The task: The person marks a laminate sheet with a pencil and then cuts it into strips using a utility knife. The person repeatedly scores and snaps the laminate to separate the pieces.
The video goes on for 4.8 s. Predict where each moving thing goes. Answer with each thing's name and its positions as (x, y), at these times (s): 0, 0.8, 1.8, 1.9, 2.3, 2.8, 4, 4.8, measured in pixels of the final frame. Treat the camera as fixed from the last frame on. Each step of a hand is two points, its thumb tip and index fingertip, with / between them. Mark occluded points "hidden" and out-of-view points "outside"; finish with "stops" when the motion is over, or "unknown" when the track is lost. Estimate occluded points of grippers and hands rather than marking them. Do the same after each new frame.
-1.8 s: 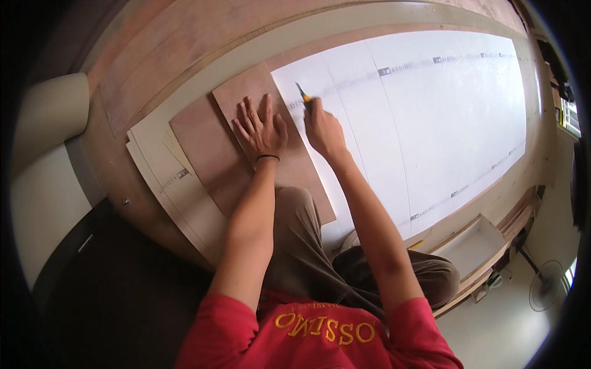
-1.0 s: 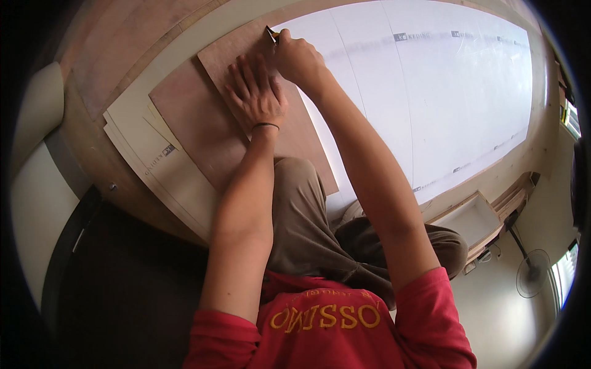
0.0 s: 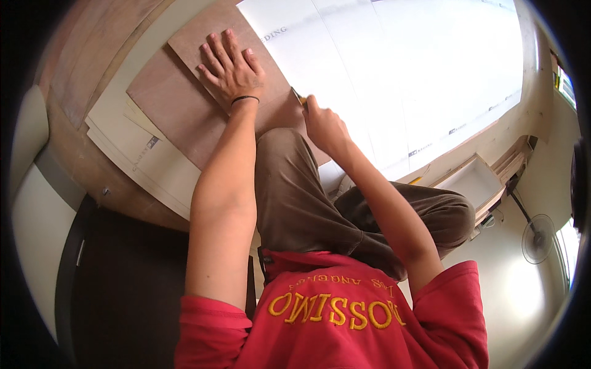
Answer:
yellow and black utility knife: (302, 101) (297, 79) (241, 13) (246, 14) (292, 86) (326, 148) (244, 13) (322, 139)
right hand: (305, 114)/(312, 106) (298, 95)/(306, 86) (238, 30)/(255, 21) (244, 31)/(260, 24) (295, 98)/(300, 92) (329, 154)/(333, 149) (243, 25)/(254, 20) (325, 146)/(329, 142)

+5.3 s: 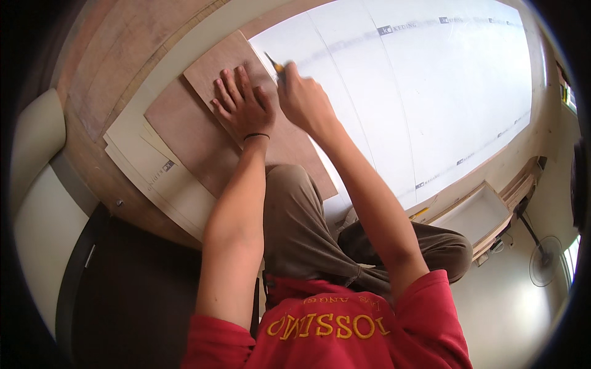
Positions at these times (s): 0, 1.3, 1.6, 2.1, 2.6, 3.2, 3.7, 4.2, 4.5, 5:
yellow and black utility knife: (279, 68) (304, 126) (326, 164) (289, 90) (255, 46) (266, 61) (308, 131) (332, 175) (313, 122) (254, 48)
right hand: (281, 84)/(291, 78) (308, 136)/(314, 132) (329, 174)/(335, 170) (297, 109)/(304, 100) (260, 63)/(272, 60) (266, 79)/(278, 72) (314, 146)/(319, 141) (336, 184)/(342, 182) (319, 139)/(325, 133) (262, 66)/(269, 59)

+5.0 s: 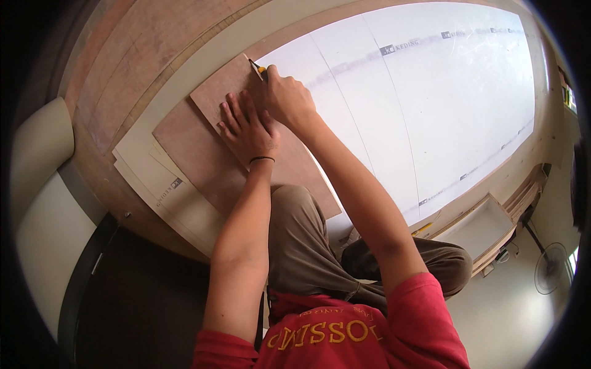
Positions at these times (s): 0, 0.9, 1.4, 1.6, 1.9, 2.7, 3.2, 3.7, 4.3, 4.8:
yellow and black utility knife: (260, 70) (325, 173) (333, 187) (330, 175) (252, 55) (241, 57) (254, 48) (341, 143) (300, 130) (297, 133)
right hand: (268, 88)/(276, 81) (330, 185)/(335, 181) (333, 200)/(344, 199) (331, 192)/(338, 187) (274, 68)/(264, 54) (259, 66)/(258, 62) (271, 63)/(276, 50) (331, 155)/(344, 151) (308, 146)/(311, 141) (306, 152)/(308, 144)

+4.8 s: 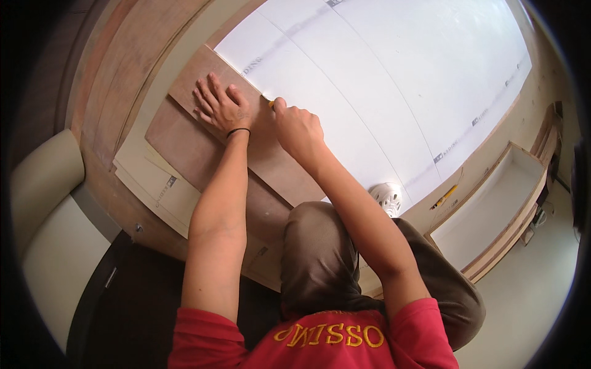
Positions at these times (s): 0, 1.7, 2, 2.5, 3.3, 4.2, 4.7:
yellow and black utility knife: (272, 104) (323, 158) (325, 158) (342, 153) (332, 151) (345, 182) (365, 200)
rectangular plywood board: (253, 132) (253, 132) (253, 132) (253, 132) (252, 134) (284, 164) (308, 181)
right hand: (286, 122)/(286, 113) (335, 171)/(334, 164) (337, 172)/(337, 166) (357, 163)/(356, 154) (334, 165)/(333, 158) (345, 200)/(349, 183) (363, 214)/(370, 201)

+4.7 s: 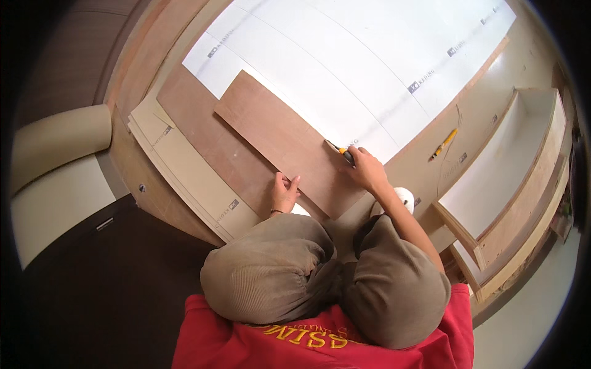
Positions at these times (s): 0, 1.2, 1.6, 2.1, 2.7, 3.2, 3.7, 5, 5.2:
yellow and black utility knife: (343, 151) (367, 178) (368, 179) (367, 178) (367, 177) stops
left hand: (298, 174)/(288, 178) (233, 104)/(213, 105) (236, 104)/(212, 111) (236, 103)/(211, 109) (236, 107)/(215, 111) (234, 106)/(216, 111) (236, 106)/(220, 110) (240, 105)/(221, 109) (232, 108)/(213, 113)
right hand: (342, 168)/(350, 153) (367, 194)/(372, 186) (368, 194)/(371, 182) (368, 194)/(371, 181) (367, 194)/(370, 183) (369, 192)/(372, 184) stops

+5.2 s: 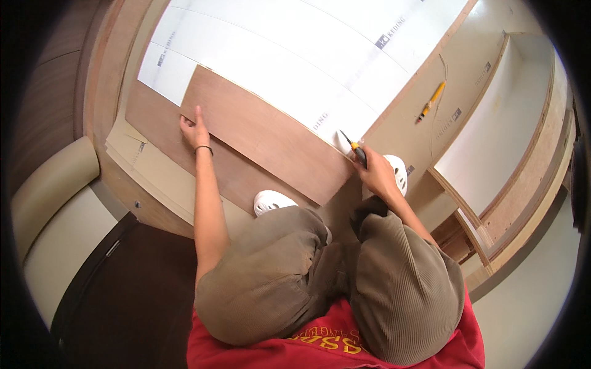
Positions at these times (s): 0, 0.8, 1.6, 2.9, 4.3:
yellow and black utility knife: (355, 147) (356, 148) (234, 69) (226, 68) (369, 170)
rectangular plywood board: (267, 135) (269, 133) (261, 124) stops
left hand: (199, 105)/(184, 114) (201, 105)/(186, 114) (254, 109)/(231, 105) (264, 110)/(242, 102) (258, 109)/(236, 101)
right hand: (357, 164)/(361, 156) (355, 167)/(363, 159) (244, 78)/(251, 72) (236, 78)/(241, 70) (372, 180)/(376, 172)

